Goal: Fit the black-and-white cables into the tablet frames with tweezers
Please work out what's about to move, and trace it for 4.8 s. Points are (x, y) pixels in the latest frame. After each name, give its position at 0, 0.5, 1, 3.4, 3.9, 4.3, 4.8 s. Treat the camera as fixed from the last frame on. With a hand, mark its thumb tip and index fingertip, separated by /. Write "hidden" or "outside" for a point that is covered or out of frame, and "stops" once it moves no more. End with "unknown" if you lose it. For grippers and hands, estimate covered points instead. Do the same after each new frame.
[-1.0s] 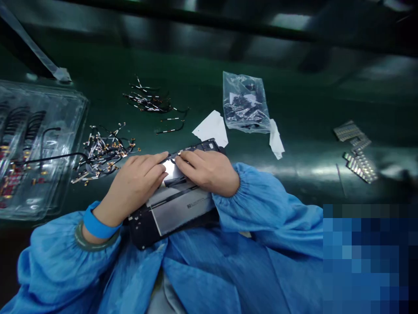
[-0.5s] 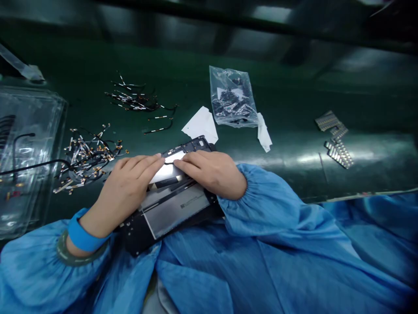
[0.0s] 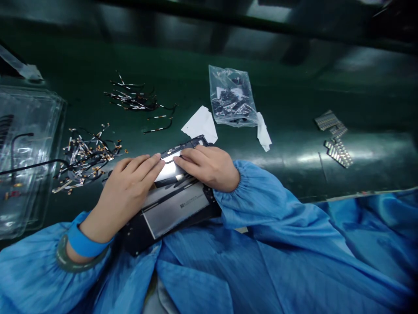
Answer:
black tablet frame with silver panels: (168, 195) (169, 195) (171, 187) (146, 19) stops
black tweezers: hidden hidden (234, 158) (220, 25) (187, 102) (168, 126) (169, 138)
left hand: (150, 177)/(165, 163) (150, 177)/(163, 164) (143, 151)/(137, 157) (118, 173)/(117, 153) (139, 175)/(131, 154) (142, 176)/(136, 155) (141, 177)/(142, 163)
right hand: (184, 161)/(176, 158) (192, 161)/(183, 158) (216, 157)/(218, 161) (207, 34)/(202, 36) (186, 109)/(186, 108) (160, 138)/(165, 141) (164, 146)/(162, 142)

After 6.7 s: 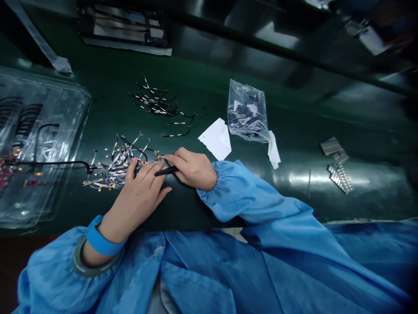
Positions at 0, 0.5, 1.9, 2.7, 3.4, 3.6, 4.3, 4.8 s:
black tweezers: (167, 171) (167, 172) (154, 168) (179, 161) (202, 115) (183, 151) (176, 169) (185, 184)
black-and-white cable: hidden hidden hidden (166, 181) (172, 172) (171, 170) hidden hidden
left hand: (168, 187)/(166, 174) (168, 186)/(165, 175) (151, 174)/(155, 162) (147, 174)/(153, 165) (169, 190)/(179, 182) (165, 189)/(177, 182) (163, 187)/(178, 180) (166, 189)/(178, 181)
right hand: (168, 166)/(162, 158) (170, 166)/(162, 156) (158, 161)/(153, 160) (175, 167)/(176, 169) (196, 124)/(195, 126) (180, 158)/(181, 156) (176, 167)/(171, 167) (187, 175)/(173, 170)

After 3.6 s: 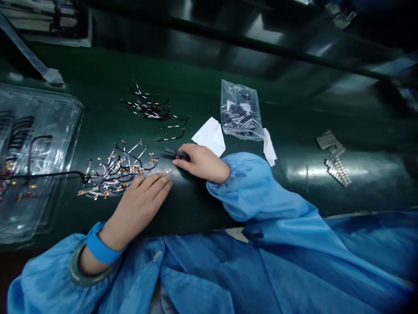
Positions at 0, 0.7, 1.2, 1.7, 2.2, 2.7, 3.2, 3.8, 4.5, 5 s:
black tweezers: (178, 154) (172, 173) (182, 187) (202, 104) (181, 142) (157, 166) (166, 177) (171, 161) (164, 167) (161, 167)
black-and-white cable: (167, 174) hidden hidden (169, 174) (165, 184) hidden hidden (162, 187) (162, 187) hidden
left hand: (161, 193)/(174, 185) (159, 192)/(174, 184) (162, 194)/(174, 184) (160, 192)/(173, 183) (152, 184)/(158, 175) (152, 186)/(158, 176) (151, 186)/(157, 180) (150, 187)/(160, 176) stops
right hand: (176, 162)/(177, 159) (171, 170)/(167, 171) (183, 178)/(169, 173) (197, 111)/(197, 111) (175, 144)/(173, 142) (158, 165)/(156, 163) (162, 168)/(157, 163) (166, 166)/(164, 164) (162, 165)/(159, 165) (161, 164)/(156, 161)

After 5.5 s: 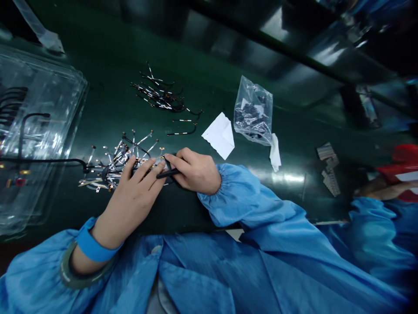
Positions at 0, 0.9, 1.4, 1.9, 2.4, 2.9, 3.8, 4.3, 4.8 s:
black tweezers: (168, 174) (208, 115) (207, 97) (201, 141) (179, 156) (163, 161) (167, 179) (161, 181) (165, 179)
right hand: (173, 167)/(164, 157) (202, 120)/(191, 113) (209, 104)/(208, 102) (192, 146)/(192, 144) (180, 157)/(175, 156) (165, 159)/(161, 157) (172, 169)/(159, 158) (169, 175)/(157, 157) (170, 174)/(158, 160)

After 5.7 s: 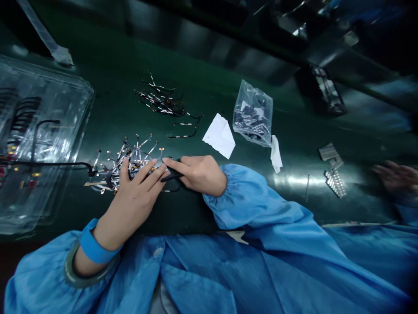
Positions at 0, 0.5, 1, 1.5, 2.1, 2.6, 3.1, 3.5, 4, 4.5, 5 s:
black tweezers: (172, 177) (178, 174) (170, 176) (178, 167) (177, 188) (188, 161) (198, 142) (213, 99) (195, 144) (188, 157) (168, 169)
black-and-white cable: (171, 191) (172, 192) (170, 191) (171, 191) (165, 191) (171, 140) hidden hidden hidden hidden hidden
black-and-white cable: hidden hidden hidden hidden hidden hidden hidden (156, 153) (162, 157) (166, 162) (165, 165)
left hand: (156, 186)/(165, 181) (156, 186)/(170, 177) (157, 186)/(165, 180) (156, 185)/(169, 176) (156, 179)/(162, 160) (143, 171)/(138, 149) (145, 173)/(148, 151) (152, 176)/(157, 161) (160, 183)/(166, 170) (164, 188)/(172, 177) (164, 188)/(169, 176)
right hand: (174, 171)/(163, 161) (180, 170)/(169, 160) (174, 170)/(163, 161) (177, 164)/(163, 154) (172, 186)/(163, 173) (189, 155)/(181, 149) (198, 135)/(190, 131) (213, 105)/(212, 105) (187, 150)/(192, 151) (185, 161)/(181, 159) (169, 166)/(164, 159)

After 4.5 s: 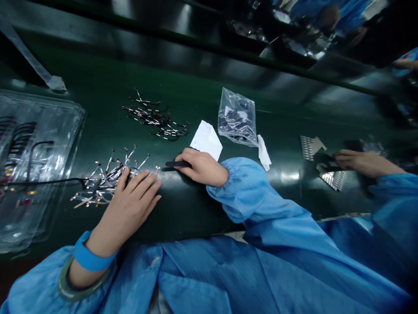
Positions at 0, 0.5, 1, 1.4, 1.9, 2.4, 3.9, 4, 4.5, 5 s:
black tweezers: (178, 164) (160, 176) (161, 186) (165, 182) (201, 153) (216, 135) (152, 188) (151, 193) (147, 197) (151, 193)
white paper wipe: (207, 140) (207, 140) (207, 140) (207, 140) (203, 134) (217, 140) (220, 155) stops
black-and-white cable: (157, 170) (156, 173) (158, 177) (157, 175) (154, 139) stops
black-and-white cable: hidden hidden hidden hidden (145, 178) (148, 179) (150, 180) (154, 183) (151, 179) (149, 178)
left hand: (156, 195)/(163, 184) (156, 195)/(160, 184) (156, 195)/(159, 188) (152, 193)/(156, 181) (140, 192)/(143, 184) (146, 196)/(151, 188) (150, 201)/(154, 191) (150, 201)/(153, 194) (148, 203)/(157, 189) (148, 203)/(154, 189)
right hand: (174, 168)/(172, 166) (160, 174)/(155, 168) (164, 180)/(156, 168) (166, 177)/(158, 166) (203, 153)/(196, 142) (219, 136)/(214, 134) (154, 183)/(151, 178) (155, 188)/(150, 177) (156, 196)/(151, 178) (158, 194)/(150, 175)

